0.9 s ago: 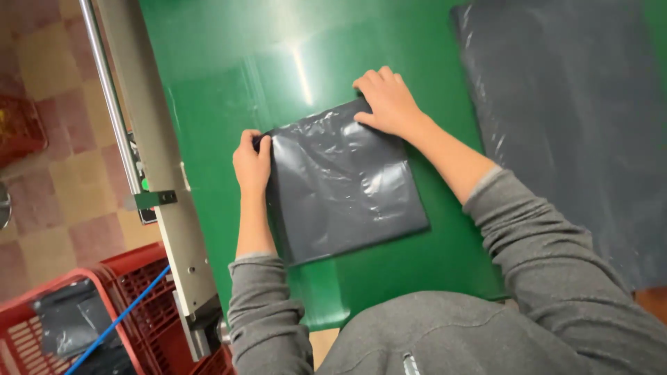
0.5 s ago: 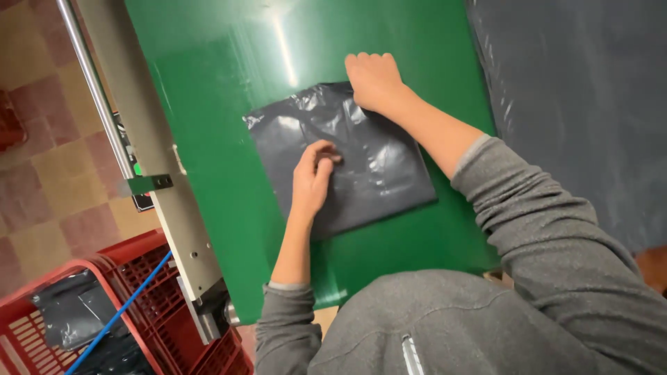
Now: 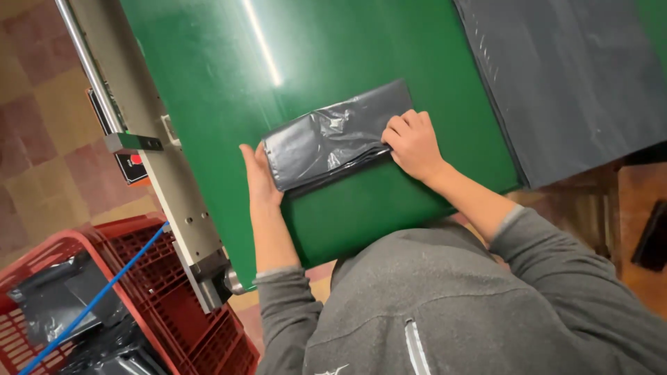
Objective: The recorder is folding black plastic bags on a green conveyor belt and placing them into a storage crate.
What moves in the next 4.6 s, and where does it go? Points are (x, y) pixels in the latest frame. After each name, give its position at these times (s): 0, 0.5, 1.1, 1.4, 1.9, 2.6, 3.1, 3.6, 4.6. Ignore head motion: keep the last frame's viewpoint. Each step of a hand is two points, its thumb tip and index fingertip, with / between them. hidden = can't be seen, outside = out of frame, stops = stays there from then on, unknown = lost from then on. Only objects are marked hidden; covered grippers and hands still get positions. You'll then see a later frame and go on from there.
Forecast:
black plastic bag: (339, 136) (372, 143) (381, 148) (373, 173) stops
black plastic bag: (563, 73) (563, 73) (563, 73) (563, 73) (515, 93) (470, 105) (479, 101) (475, 104) (514, 172)
left hand: (238, 146)/(282, 133) (346, 206)/(338, 200) (347, 142)/(330, 148) (464, 224)/(469, 190) (513, 231)/(515, 220) (417, 45)/(405, 44) (420, 75)/(453, 65) (453, 163)/(456, 137) (512, 161)/(494, 148)
right hand: (391, 143)/(386, 141) (371, 200)/(355, 185) (399, 164)/(401, 167) (512, 237)/(524, 198) (633, 224)/(624, 203) (522, 21)/outside (548, 28)/(554, 14) (548, 128)/(545, 115) (541, 219)/(541, 219)

